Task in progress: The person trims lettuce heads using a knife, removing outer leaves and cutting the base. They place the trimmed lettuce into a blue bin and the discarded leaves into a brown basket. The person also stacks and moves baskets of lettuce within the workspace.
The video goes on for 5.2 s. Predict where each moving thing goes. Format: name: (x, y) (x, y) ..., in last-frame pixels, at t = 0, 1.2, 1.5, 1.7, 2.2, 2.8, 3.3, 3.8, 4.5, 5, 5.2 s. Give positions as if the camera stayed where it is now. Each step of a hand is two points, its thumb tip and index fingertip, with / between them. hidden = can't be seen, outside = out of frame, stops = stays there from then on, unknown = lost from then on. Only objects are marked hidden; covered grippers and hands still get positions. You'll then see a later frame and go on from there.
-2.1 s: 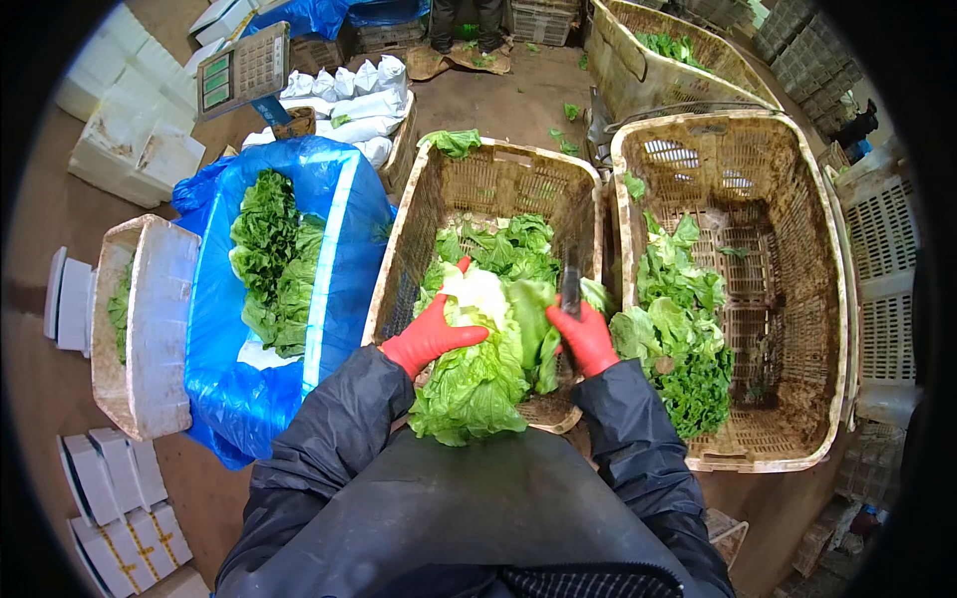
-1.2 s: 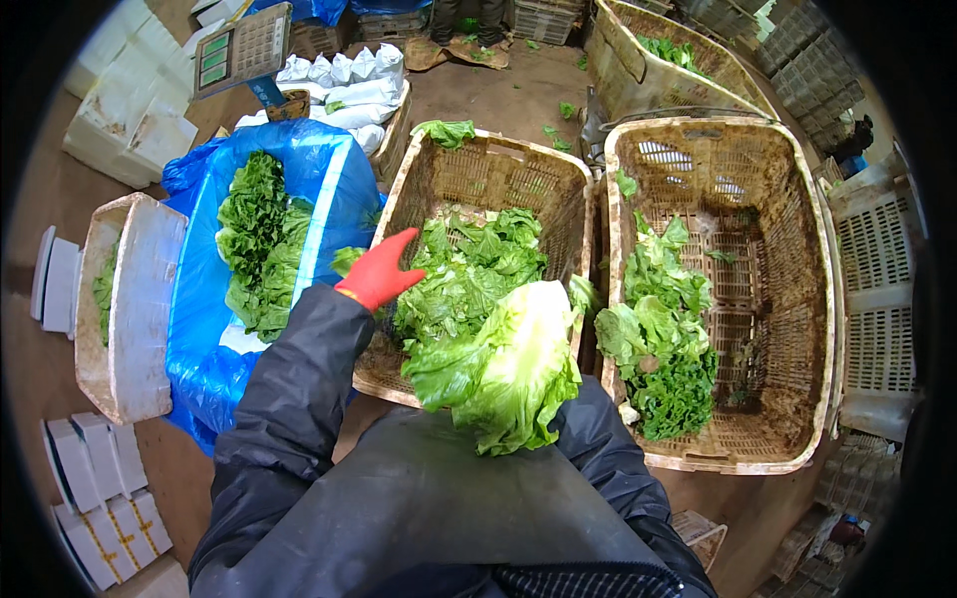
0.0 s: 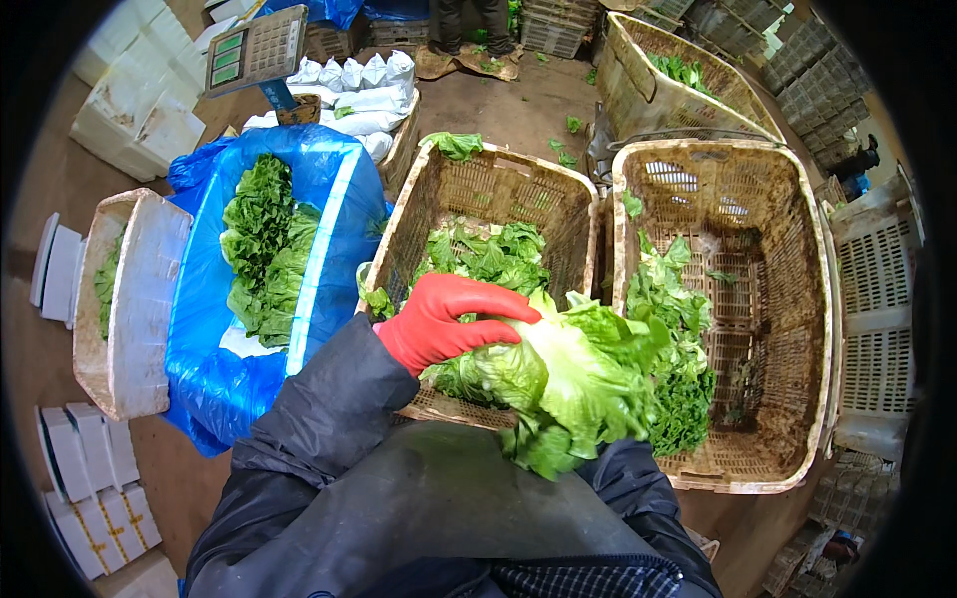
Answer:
knife: hidden (597, 266) (573, 271) (513, 251) (527, 361) (735, 349) hidden hidden (624, 383) (546, 360) (567, 333)
lettuce head: (568, 377) (504, 343) (494, 324) (422, 358) (248, 251) stops
lettuce head: hidden hidden hidden hidden hidden (664, 408) (654, 389) (661, 383) (475, 347) (443, 398) (483, 347)
left hand: (513, 341)/(527, 315) (445, 395)/(471, 350) (483, 367)/(480, 271) (437, 397)/(432, 298) (251, 258)/(234, 268) (228, 303)/(206, 295) (333, 283)/(319, 255) (389, 335)/(383, 300) (458, 344)/(489, 285) (439, 379)/(473, 332) (451, 361)/(433, 297)
right hand: (562, 365)/(539, 315) (561, 317)/(557, 291) (535, 308)/(550, 273) (488, 283)/(489, 260) (517, 385)/(526, 376) (716, 362)/(731, 360) (679, 372)/(680, 362) (646, 420)/(655, 400) (595, 402)/(594, 392) (537, 383)/(538, 339) (524, 344)/(511, 325)

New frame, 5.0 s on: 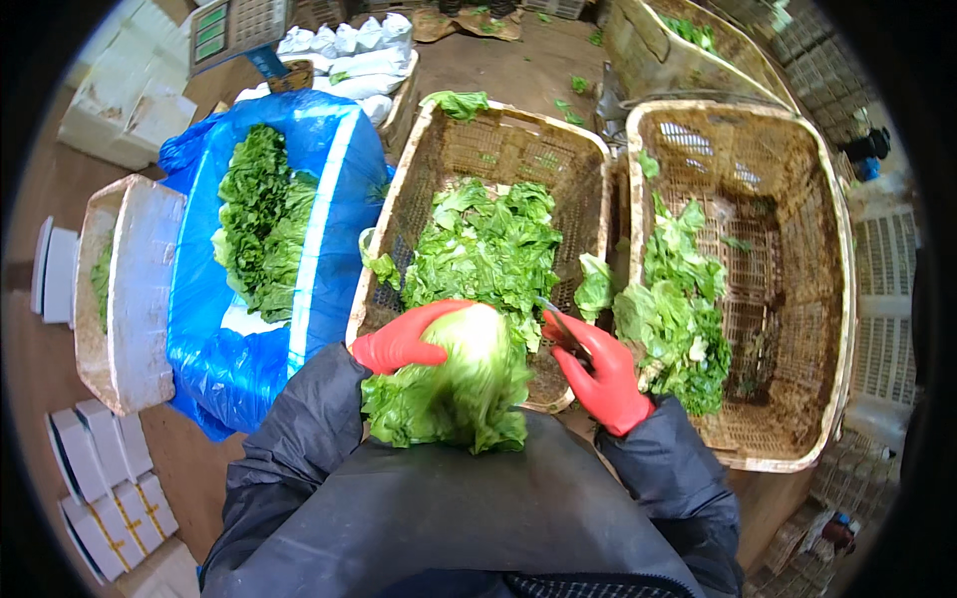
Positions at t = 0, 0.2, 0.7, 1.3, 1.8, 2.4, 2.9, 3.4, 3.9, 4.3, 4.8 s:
knife: (565, 330) (586, 301) (463, 300) hidden hidden hidden (663, 375) (485, 397) (637, 257) (714, 257) (565, 246)
lettuce head: (456, 374) (496, 315) (221, 293) (229, 274) stops
lettuce head: hidden hidden hidden (681, 326) (644, 327) (812, 323) (578, 304) (459, 397) (513, 295) (616, 283) (484, 328)
left hand: (452, 353)/(485, 300) (462, 331)/(441, 263) (216, 292)/(196, 298) (206, 306)/(190, 318) (203, 322)/(185, 309) (698, 261)/(695, 228) (533, 319)/(576, 190) (428, 434)/(479, 330) (473, 351)/(484, 298) (469, 346)/(474, 306) (470, 305)/(496, 242)
right hand: (556, 355)/(558, 308) (539, 312)/(525, 291) (443, 327)/(451, 303) (672, 310)/(688, 288) (677, 326)/(693, 323) (786, 382)/(797, 377) (639, 369)/(646, 348) (568, 380)/(549, 351) (586, 298)/(575, 272) (653, 286)/(662, 267) (541, 294)/(558, 238)

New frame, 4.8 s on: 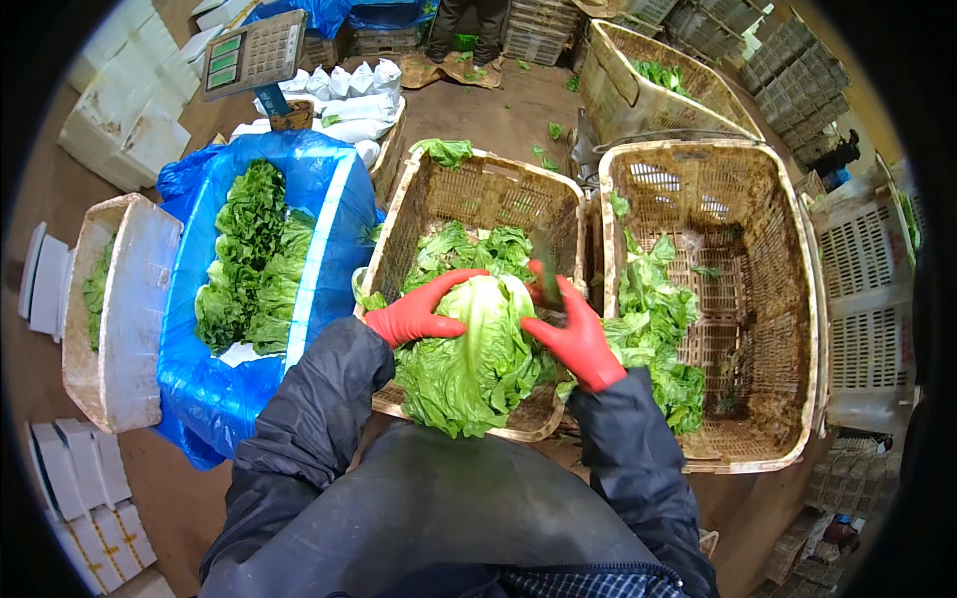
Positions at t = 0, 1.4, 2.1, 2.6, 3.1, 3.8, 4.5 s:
knife: (546, 278) (480, 302) hidden hidden (557, 343) (629, 336) (694, 330)
lettuce head: (476, 353) (320, 394) hidden hidden hidden hidden hidden
lettuce head: hidden (618, 391) (652, 392) (630, 378) (497, 351) (480, 344) (619, 322)
left hand: (464, 331)/(483, 277) (270, 327)/(285, 316) (259, 273)/(282, 266) (415, 305)/(426, 296) (480, 343)/(492, 291) (420, 308)/(431, 287) (466, 316)/(477, 262)
right hand: (526, 322)/(538, 271) (453, 318)/(454, 311) (658, 395)/(681, 397) (659, 401)/(668, 388) (552, 373)/(548, 358) (524, 386)/(527, 338) (631, 327)/(613, 301)

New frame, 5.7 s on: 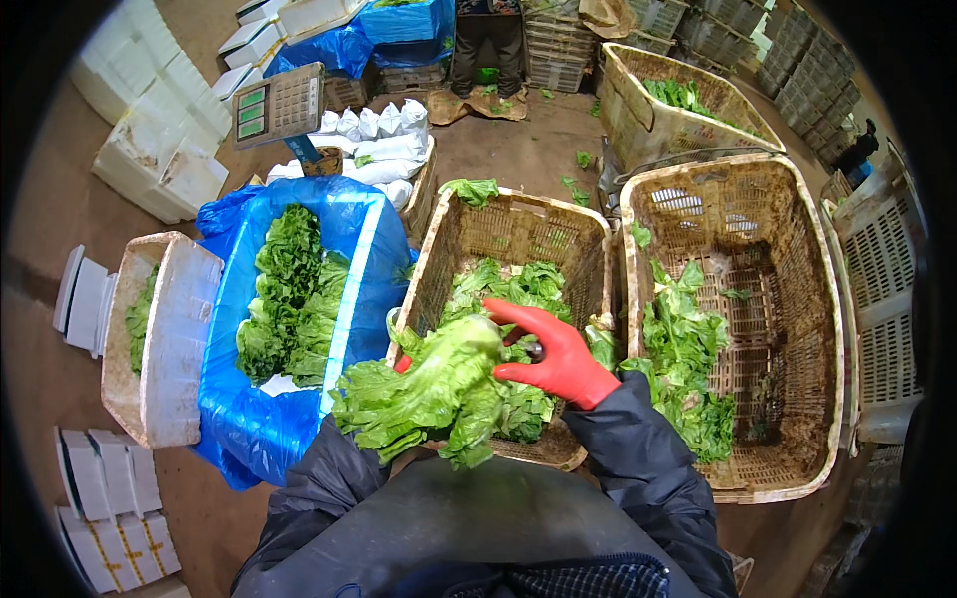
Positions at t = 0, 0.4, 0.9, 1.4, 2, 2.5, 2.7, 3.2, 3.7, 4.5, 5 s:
knife: (531, 351) (555, 355) (571, 358) (538, 376) (743, 391) (710, 364) (679, 383) (479, 468) (559, 414) (663, 325) (638, 345)
lettuce head: (434, 389) (415, 410) (242, 382) (267, 365) (244, 382) (257, 373) stops
lettuce head: hidden hidden hidden hidden (691, 411) (686, 384) (687, 336) (439, 451) (431, 435) (567, 360) (573, 358)
left hand: (446, 347)/(462, 332) (436, 359)/(447, 331) (232, 376)/(205, 382) (255, 364)/(234, 370) (250, 391)/(238, 375) (361, 350)/(359, 322) (551, 367)/(575, 360) (453, 434)/(483, 398) (438, 384)/(461, 375) (518, 342)/(528, 310) (541, 389)/(532, 292)
right hand: (509, 362)/(502, 308) (513, 335)/(523, 300) (567, 386)/(574, 365) (539, 404)/(543, 386) (725, 419)/(742, 408) (711, 397)/(717, 383) (695, 395)/(704, 368) (551, 463)/(534, 437) (560, 439)/(567, 412) (625, 351)/(601, 330) (597, 361)/(562, 320)

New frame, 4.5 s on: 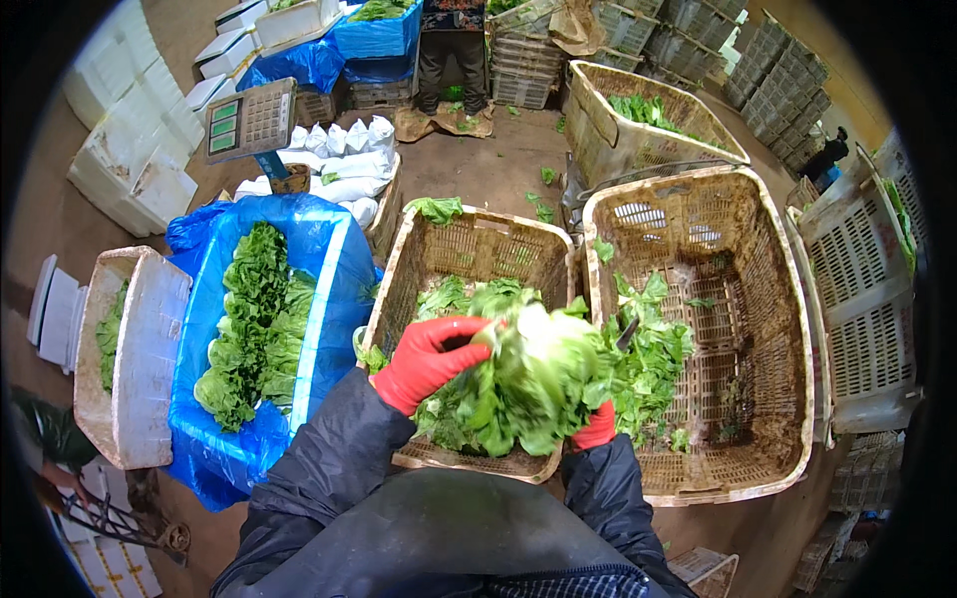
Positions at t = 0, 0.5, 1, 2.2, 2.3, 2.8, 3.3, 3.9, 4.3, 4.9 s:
knife: (625, 335) (601, 356) (571, 292) (496, 306) (474, 316) (529, 397) (704, 398) (666, 396) (642, 391) (569, 374)
lettuce head: (531, 374) (536, 372) (488, 340) (468, 378) (418, 380) (285, 269) (300, 257) (298, 270) stops
lettuce head: hidden hidden hidden hidden hidden hidden (648, 360) (648, 360) (647, 354) (498, 380)
left hand: (482, 358)/(491, 327) (506, 403)/(494, 310) (456, 360)/(478, 294) (443, 379)/(464, 309) (423, 391)/(443, 318) (295, 302)/(301, 261) (309, 281)/(310, 264) (455, 375)/(464, 337) (417, 432)/(421, 393) (479, 392)/(486, 345)
right hand: (588, 362)/(564, 343) (561, 373)/(525, 336) (545, 332)/(547, 287) (489, 348)/(483, 320) (493, 346)/(482, 329) (532, 418)/(534, 403) (668, 404)/(673, 406) (639, 389)/(652, 400) (635, 385)/(642, 386) (564, 409)/(554, 405)

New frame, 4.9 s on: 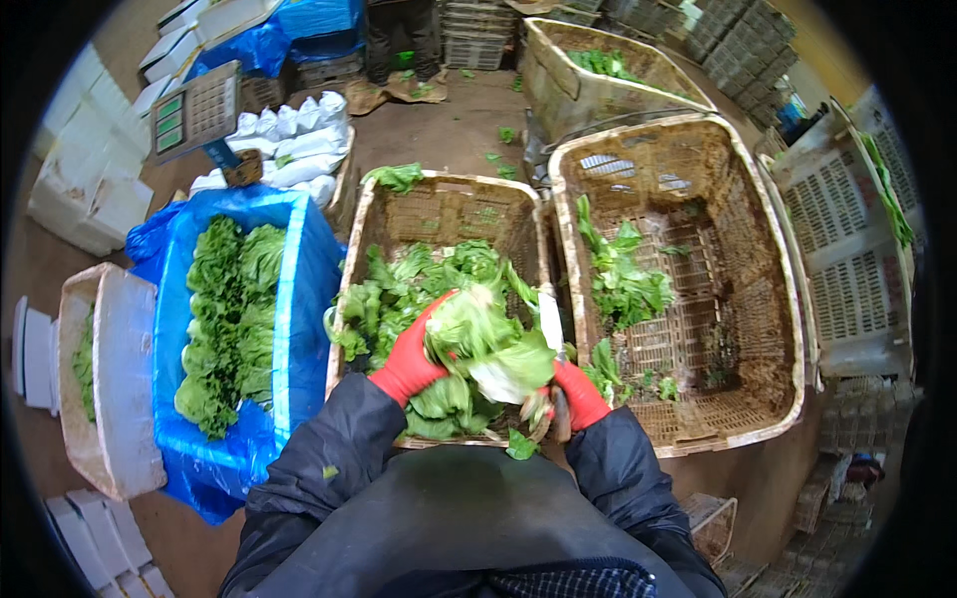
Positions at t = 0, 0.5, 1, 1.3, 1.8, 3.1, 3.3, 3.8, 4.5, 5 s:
knife: (550, 332) (547, 327) (542, 320) (534, 315) (565, 336) (448, 335) (475, 331) (647, 395) (657, 339) (625, 309)
lettuce head: (478, 347) (463, 422) (462, 361) (481, 359) (482, 357) (342, 328) (206, 300) (267, 283) hidden hidden
left hand: (460, 361)/(461, 311) (444, 425)/(456, 378) (429, 410)/(433, 379) (411, 412)/(415, 381) (467, 359)/(454, 291) (340, 332)/(301, 295) (230, 327)/(218, 276) (296, 306)/(291, 278) (580, 216)/(580, 195) (617, 300)/(606, 288)
right hand: (549, 369)/(539, 365) (549, 355)/(547, 349) (526, 334)/(520, 319) (537, 326)/(533, 312) (573, 360)/(535, 353) (437, 385)/(438, 342) (462, 377)/(464, 347) (606, 413)/(624, 401) (630, 346)/(643, 335) (603, 309)/(606, 301)

